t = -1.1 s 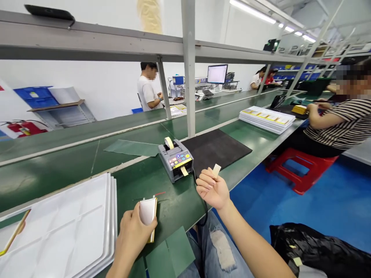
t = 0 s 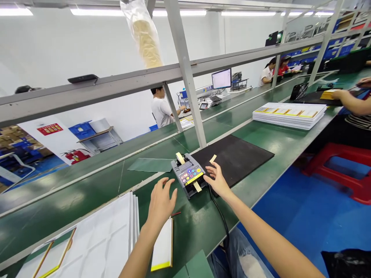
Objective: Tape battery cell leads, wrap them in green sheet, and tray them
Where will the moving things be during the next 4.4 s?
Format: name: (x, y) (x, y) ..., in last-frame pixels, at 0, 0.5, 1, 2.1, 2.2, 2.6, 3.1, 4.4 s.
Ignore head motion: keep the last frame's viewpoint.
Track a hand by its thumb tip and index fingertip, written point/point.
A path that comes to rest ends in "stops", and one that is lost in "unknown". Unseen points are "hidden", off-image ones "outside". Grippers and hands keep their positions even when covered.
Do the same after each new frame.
small piece of beige tape: (213, 158) (209, 152) (204, 152) (206, 156) (214, 160) (214, 164) (220, 151) (208, 153)
small piece of beige tape: (197, 187) (197, 187) (197, 187) (197, 187) (197, 187) (203, 181) (209, 160) (203, 161)
left hand: (174, 189)/(174, 180) (185, 157)/(179, 150) (182, 157)/(180, 154) (181, 157)/(180, 154) (182, 157)/(180, 155) (182, 157)/(180, 156) (177, 155)/(178, 155) (179, 157)/(178, 155)
right hand: (205, 177)/(211, 164) (200, 168)/(207, 158) (198, 169)/(203, 157) (199, 169)/(206, 161) (202, 173)/(212, 164) (204, 181)/(212, 168) (210, 167)/(217, 156) (198, 168)/(207, 158)

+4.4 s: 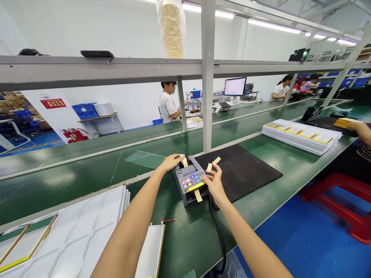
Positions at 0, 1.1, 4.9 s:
small piece of beige tape: (198, 196) (198, 196) (200, 205)
left hand: (183, 158)/(182, 156) (184, 164)/(195, 166) (194, 219)/(196, 214)

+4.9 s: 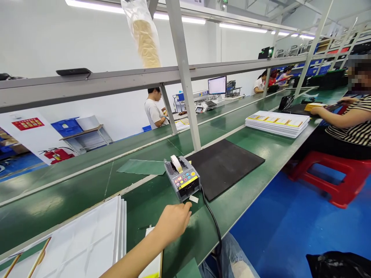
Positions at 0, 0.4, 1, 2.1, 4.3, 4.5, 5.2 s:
small piece of beige tape: (194, 199) (198, 202) (202, 214) (190, 237) hidden hidden (184, 121)
nearly empty tape roll: (176, 164) (176, 164) (176, 164) (173, 145) hidden hidden hidden
left hand: (188, 212)/(190, 208) (186, 215)/(194, 199) (195, 219)/(195, 220) (184, 234)/(177, 247) (139, 34)/(115, 28) (143, 28)/(129, 29) (132, 33)/(138, 41)

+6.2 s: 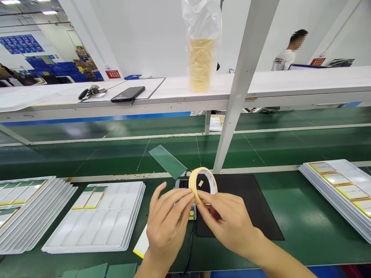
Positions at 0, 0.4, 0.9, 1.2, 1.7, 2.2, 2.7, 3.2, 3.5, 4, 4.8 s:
full roll of beige tape: (203, 185) (201, 190) (201, 191) (198, 197) (201, 196) (199, 183) (200, 182) (191, 188) (201, 185) (189, 179) (187, 177)
left hand: (187, 202)/(194, 196) (185, 206)/(192, 202) (184, 209)/(192, 204) (181, 207)/(188, 207) (185, 209)/(190, 208) (173, 206)/(184, 211) (193, 205)/(192, 220) (196, 205)/(191, 204) (193, 213)/(186, 217) (184, 212)/(185, 208) (183, 222)/(187, 223)
right hand: (202, 206)/(197, 197) (199, 211)/(191, 202) (198, 211)/(191, 203) (195, 214)/(188, 210) (198, 217)/(191, 207) (208, 204)/(200, 201) (207, 197)/(200, 193) (197, 193)/(202, 182) (196, 177)/(193, 181) (184, 170)/(181, 173) (184, 170)/(183, 173)

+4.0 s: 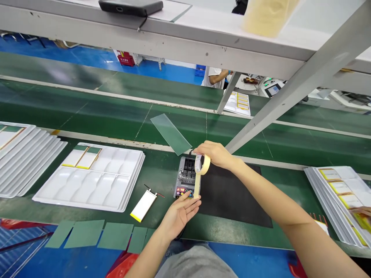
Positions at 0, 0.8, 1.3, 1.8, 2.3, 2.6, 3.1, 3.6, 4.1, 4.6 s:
full roll of beige tape: (202, 164) (197, 160) (195, 162) (196, 162) (196, 161) (197, 160) (196, 160) (193, 159) (193, 159) (196, 162)
left hand: (192, 199)/(191, 192) (189, 208)/(192, 208) (189, 213)/(191, 213) (189, 214)/(191, 214) (188, 213)/(190, 213) (187, 210)/(189, 210) (192, 171)/(189, 168) (189, 170)/(188, 172) (192, 171)/(188, 174) (192, 171)/(189, 172)
right hand: (199, 154)/(194, 155) (196, 151)/(193, 154) (194, 153)/(191, 156) (195, 152)/(191, 155) (196, 150)/(192, 154) (196, 150)/(192, 153) (193, 151)/(190, 154) (191, 152)/(188, 154) (194, 154)/(188, 153) (201, 167)/(204, 163)

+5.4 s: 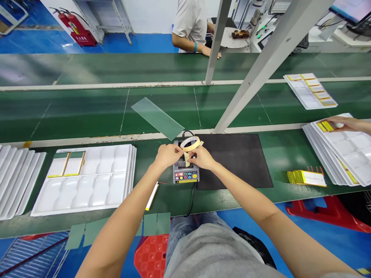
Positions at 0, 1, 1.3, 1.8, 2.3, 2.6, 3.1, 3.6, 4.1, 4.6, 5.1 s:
full roll of beige tape: (190, 144) (191, 144) (191, 144) (191, 145) (191, 146) (190, 144) (186, 140) (185, 139) (182, 140) (182, 141) (185, 143)
left hand: (184, 151)/(183, 155) (186, 179)/(164, 170) (189, 177)/(168, 168) (188, 177)/(169, 167) (187, 178)/(167, 168) (187, 154)/(186, 147) (194, 142)/(192, 143) (192, 144)/(190, 140) (185, 138)/(183, 139) (172, 151)/(175, 147) (176, 155)/(178, 148)
right hand: (189, 160)/(188, 159) (189, 163)/(189, 161) (188, 162)/(189, 162) (188, 162)/(189, 162) (188, 159)/(188, 161) (189, 155)/(189, 158) (195, 147)/(192, 147) (190, 147)/(186, 137) (196, 149)/(191, 140) (182, 138)/(184, 142) (185, 140)/(187, 142)

